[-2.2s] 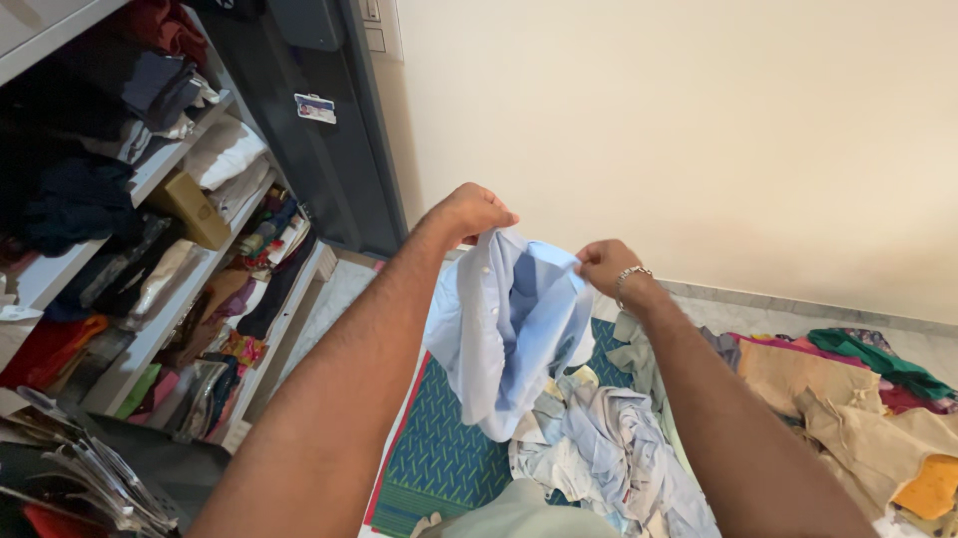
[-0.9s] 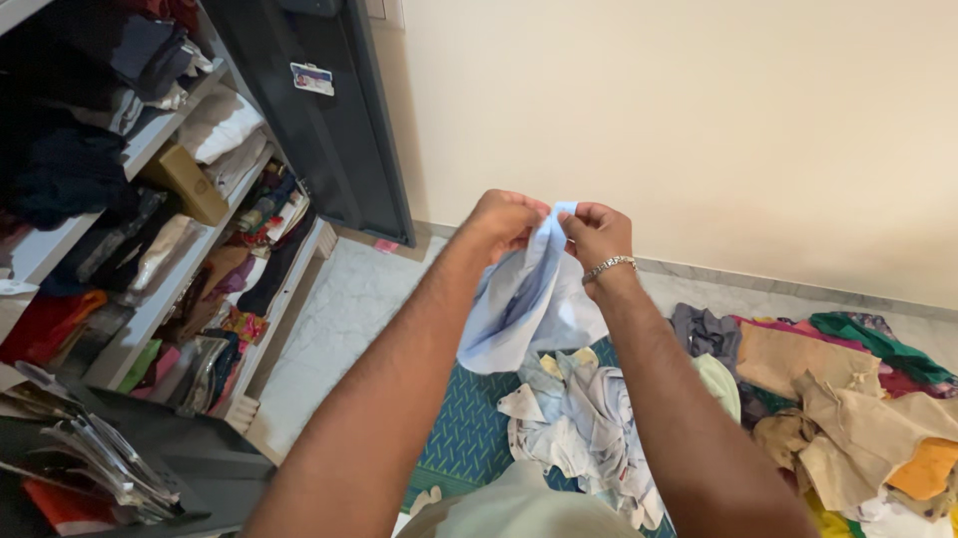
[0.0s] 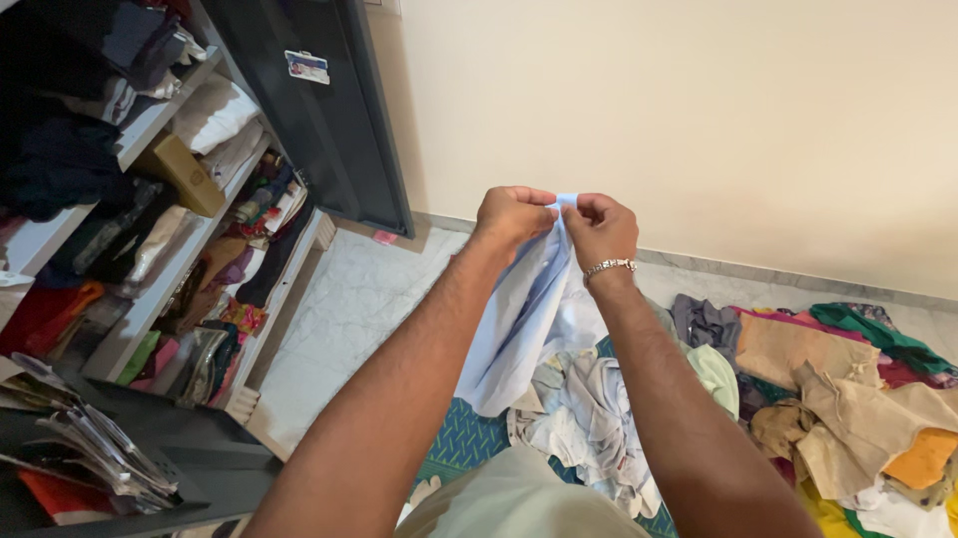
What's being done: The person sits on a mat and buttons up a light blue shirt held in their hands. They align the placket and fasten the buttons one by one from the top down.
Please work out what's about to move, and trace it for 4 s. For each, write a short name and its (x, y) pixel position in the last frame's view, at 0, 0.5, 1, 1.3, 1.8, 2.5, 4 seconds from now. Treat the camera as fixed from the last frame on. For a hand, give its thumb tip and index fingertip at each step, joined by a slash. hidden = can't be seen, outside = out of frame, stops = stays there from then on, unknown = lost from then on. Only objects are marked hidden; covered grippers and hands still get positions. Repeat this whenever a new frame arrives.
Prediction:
right hand: (567, 207)/(573, 206) (566, 211)/(574, 206) (571, 215)/(576, 213) (572, 214)/(576, 213) (570, 210)/(575, 208) (571, 219)/(571, 223) (571, 224)/(570, 231)

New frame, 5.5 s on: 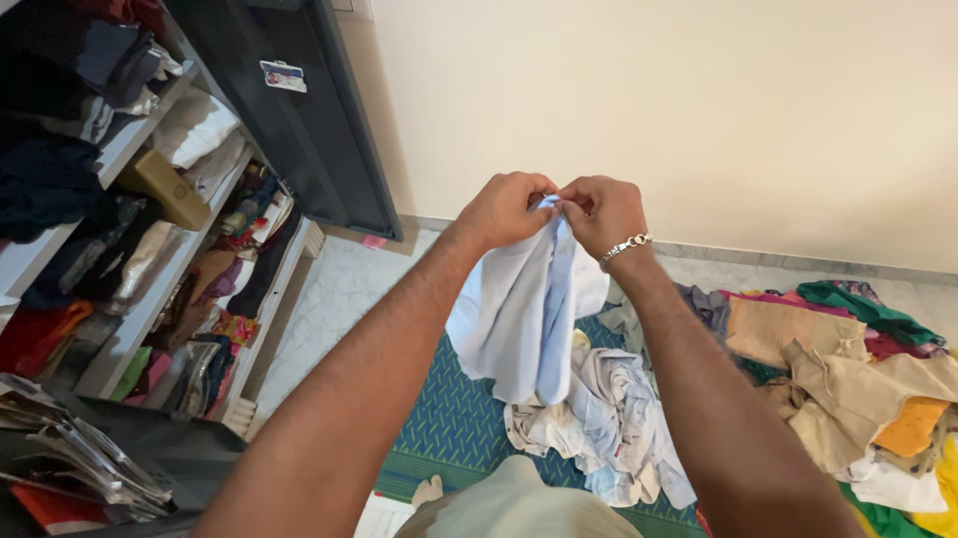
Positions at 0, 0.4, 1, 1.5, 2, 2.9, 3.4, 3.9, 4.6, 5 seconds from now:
light blue button-up shirt: (527, 311) (528, 310) (517, 297) (516, 305) (514, 305) (539, 299) (518, 302) (527, 299) (516, 293) (506, 277)
left hand: (552, 213)/(553, 201) (547, 204)/(550, 190) (537, 197)/(542, 196) (533, 208)/(535, 220) (521, 226)/(534, 206) (507, 201)/(511, 183) (527, 230)/(528, 213) (527, 214)/(524, 209) (508, 172)/(506, 174) (510, 182)/(494, 143)
right hand: (565, 201)/(565, 196) (561, 200)/(562, 195) (552, 202)/(554, 196) (548, 217)/(549, 211) (561, 211)/(560, 205) (617, 216)/(584, 215) (572, 237)/(577, 233) (577, 220)/(583, 217) (549, 230)/(553, 222) (547, 236)/(553, 222)

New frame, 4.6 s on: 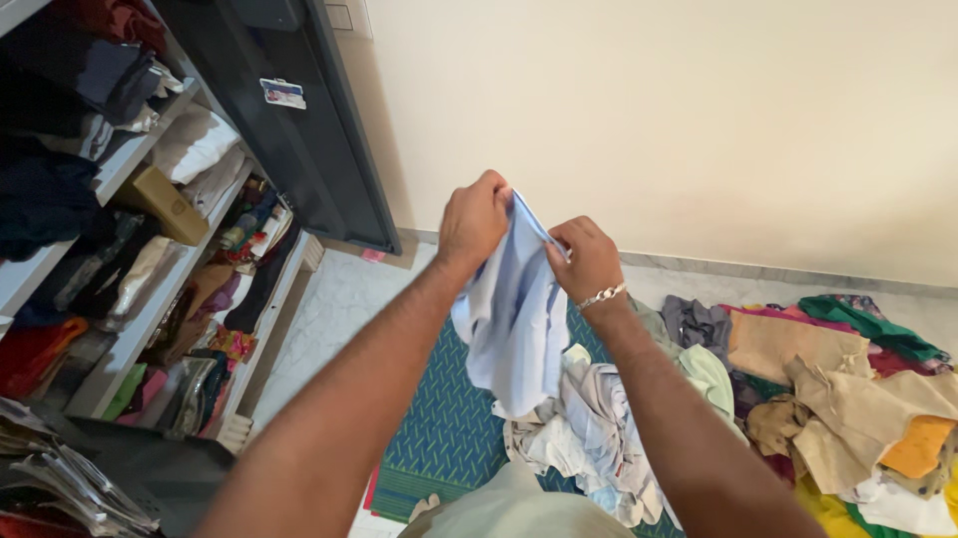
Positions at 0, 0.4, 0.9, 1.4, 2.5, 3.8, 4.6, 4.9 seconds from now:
light blue button-up shirt: (515, 308) (506, 292) (506, 290) (511, 307) (536, 320) (536, 310) (535, 323) (518, 335)
left hand: (507, 188)/(505, 190) (509, 198)/(494, 160) (517, 176)/(502, 142) (495, 175)/(473, 138) (536, 218)/(539, 226) (514, 263)/(519, 242) (538, 259)/(537, 264) (521, 235)/(528, 241)
right hand: (548, 245)/(552, 237) (546, 251)/(551, 237) (508, 243)/(533, 235) (516, 243)/(529, 244) (560, 196)/(556, 203) (567, 193)/(562, 199) (580, 205)/(585, 222) (556, 240)/(547, 243)

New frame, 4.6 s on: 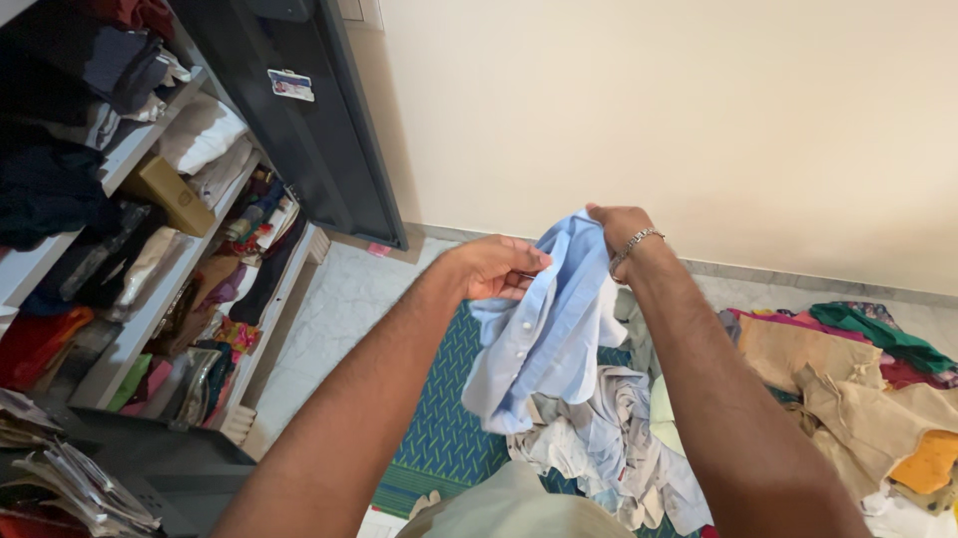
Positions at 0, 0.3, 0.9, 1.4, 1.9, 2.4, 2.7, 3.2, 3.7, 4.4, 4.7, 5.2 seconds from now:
light blue button-up shirt: (542, 323) (524, 334) (529, 311) (543, 300) (538, 316) (540, 313) (544, 311) (540, 317) (540, 317) (544, 317) (545, 323) (535, 327)
left hand: (546, 259)/(545, 263) (529, 234)/(535, 240) (532, 230)/(539, 226) (556, 208)/(556, 203) (558, 216)/(559, 208) (560, 218)/(554, 207) (559, 219)/(552, 207) (561, 220)/(555, 209) (561, 217)/(555, 202) (566, 226)/(564, 208) (582, 220)/(588, 217) (568, 229)/(560, 244)
right hand: (589, 204)/(594, 222) (565, 239)/(555, 242) (579, 219)/(572, 215) (572, 205)/(575, 197) (575, 218)/(577, 210) (570, 217)/(573, 210) (570, 217)/(572, 210) (572, 223)/(572, 215) (564, 220)/(565, 214) (574, 227)/(572, 220) (576, 220)/(573, 218) (574, 234)/(570, 232)

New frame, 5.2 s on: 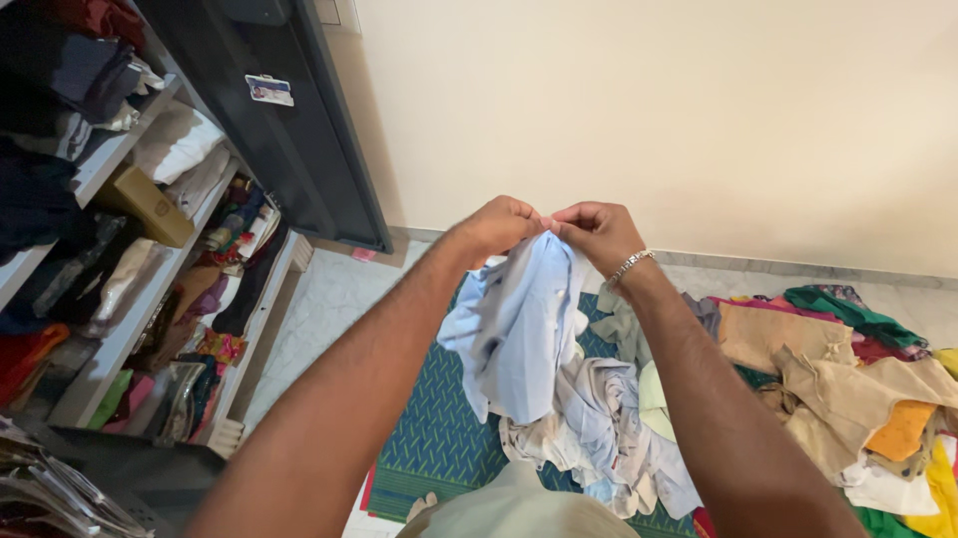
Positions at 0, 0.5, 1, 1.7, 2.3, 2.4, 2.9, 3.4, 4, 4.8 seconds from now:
light blue button-up shirt: (519, 321) (518, 317) (531, 318) (511, 316) (520, 316) (519, 316) (517, 319) (515, 317) (524, 324) (543, 298)
left hand: (548, 223)/(542, 238) (544, 214)/(548, 223) (533, 224)/(539, 231) (539, 215)/(540, 219) (543, 219)/(545, 214) (543, 217)/(544, 213) (546, 225)/(543, 219) (542, 224)/(541, 217) (537, 233)/(538, 244) (504, 230)/(516, 201)
right hand: (554, 227)/(551, 226) (558, 220)/(560, 218) (550, 233)/(549, 221) (544, 221)/(552, 208) (554, 220)/(564, 225) (555, 220)/(565, 225) (556, 224)/(564, 228) (553, 227)/(563, 227) (551, 238)/(557, 237) (604, 228)/(600, 231)

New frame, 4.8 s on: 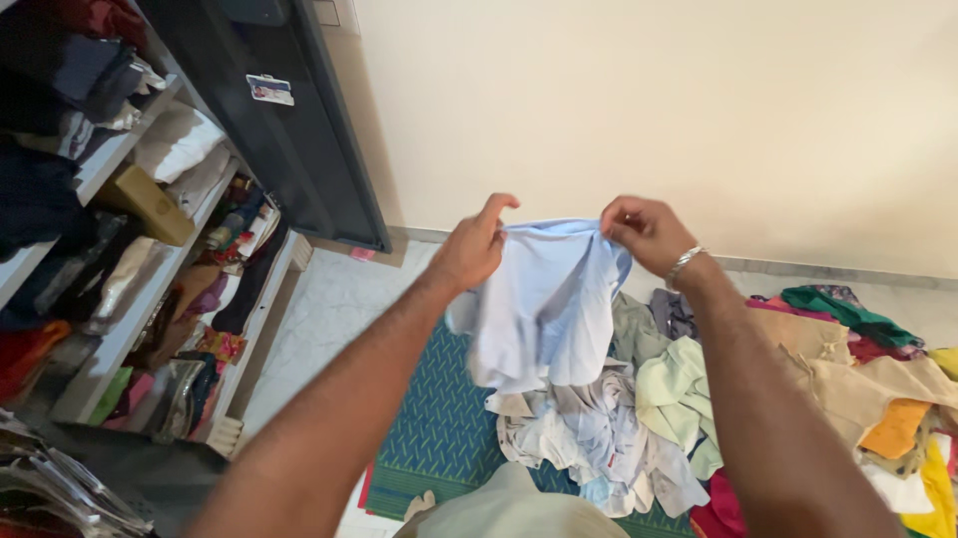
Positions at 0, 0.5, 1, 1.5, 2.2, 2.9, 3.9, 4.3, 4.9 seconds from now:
light blue button-up shirt: (542, 299) (522, 312) (528, 317) (543, 305) (518, 309) (515, 300) (527, 321) (540, 291) (521, 325)
left hand: (502, 231)/(514, 202) (520, 241)/(529, 219) (534, 265)/(530, 255) (534, 246)/(529, 228) (519, 195)/(507, 181) (524, 203)/(506, 171) (558, 232)/(557, 242) (552, 226)/(548, 229) (540, 236)/(542, 255)
right hand: (603, 229)/(599, 231) (592, 246)/(581, 239) (579, 244)/(577, 242) (590, 238)/(587, 224) (547, 240)/(541, 228) (524, 268)/(547, 246) (574, 199)/(565, 211) (580, 201)/(574, 214) (569, 221)/(573, 232)

